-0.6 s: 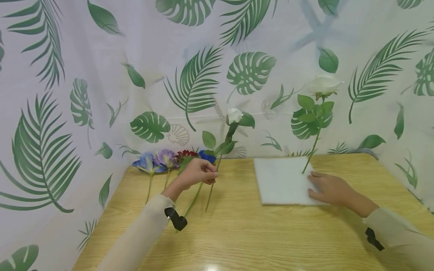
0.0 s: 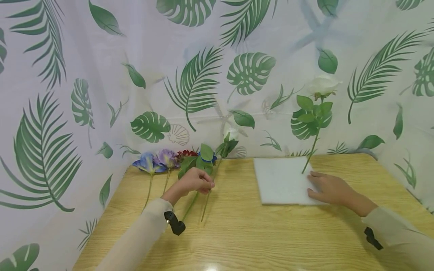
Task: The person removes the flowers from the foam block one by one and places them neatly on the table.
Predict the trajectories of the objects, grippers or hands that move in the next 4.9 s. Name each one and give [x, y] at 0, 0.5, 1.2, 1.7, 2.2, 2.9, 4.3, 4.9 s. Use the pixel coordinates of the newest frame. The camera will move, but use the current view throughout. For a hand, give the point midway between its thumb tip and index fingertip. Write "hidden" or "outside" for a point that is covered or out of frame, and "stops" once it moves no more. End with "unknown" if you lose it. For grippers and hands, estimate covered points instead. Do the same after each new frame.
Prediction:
small white rosebud with dark leaves: [218, 168] [216, 175] [217, 180] [216, 183] [215, 183] [215, 185] stops
left hand: [220, 181] [220, 185] [220, 188] [220, 190] [220, 191] [221, 192] [222, 193] [237, 180]

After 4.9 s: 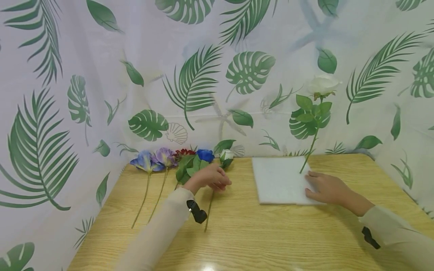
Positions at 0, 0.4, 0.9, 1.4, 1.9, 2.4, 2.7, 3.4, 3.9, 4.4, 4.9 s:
large open white rose: [317, 126] [317, 126] [317, 126] [317, 126] [317, 126] [319, 128] [318, 128] [312, 129] [309, 128] [307, 128] [295, 110]
left hand: [236, 179] [257, 169] [281, 153] [301, 146] [310, 144] [312, 146] [312, 150] [310, 150] [309, 149] [308, 149] [309, 132]

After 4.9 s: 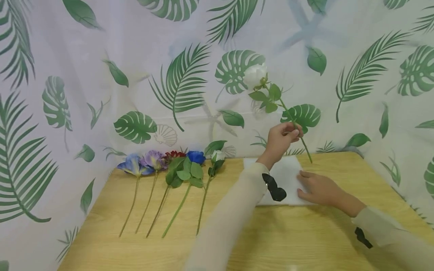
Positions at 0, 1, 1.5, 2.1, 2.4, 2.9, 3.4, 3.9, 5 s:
large open white rose: [286, 110] [278, 104] [275, 108] [259, 119] [242, 129] [223, 140] [217, 146] [218, 156] [222, 180]
left hand: [300, 132] [282, 130] [277, 134] [259, 146] [245, 153] [231, 160] [223, 165] [224, 171] [227, 187]

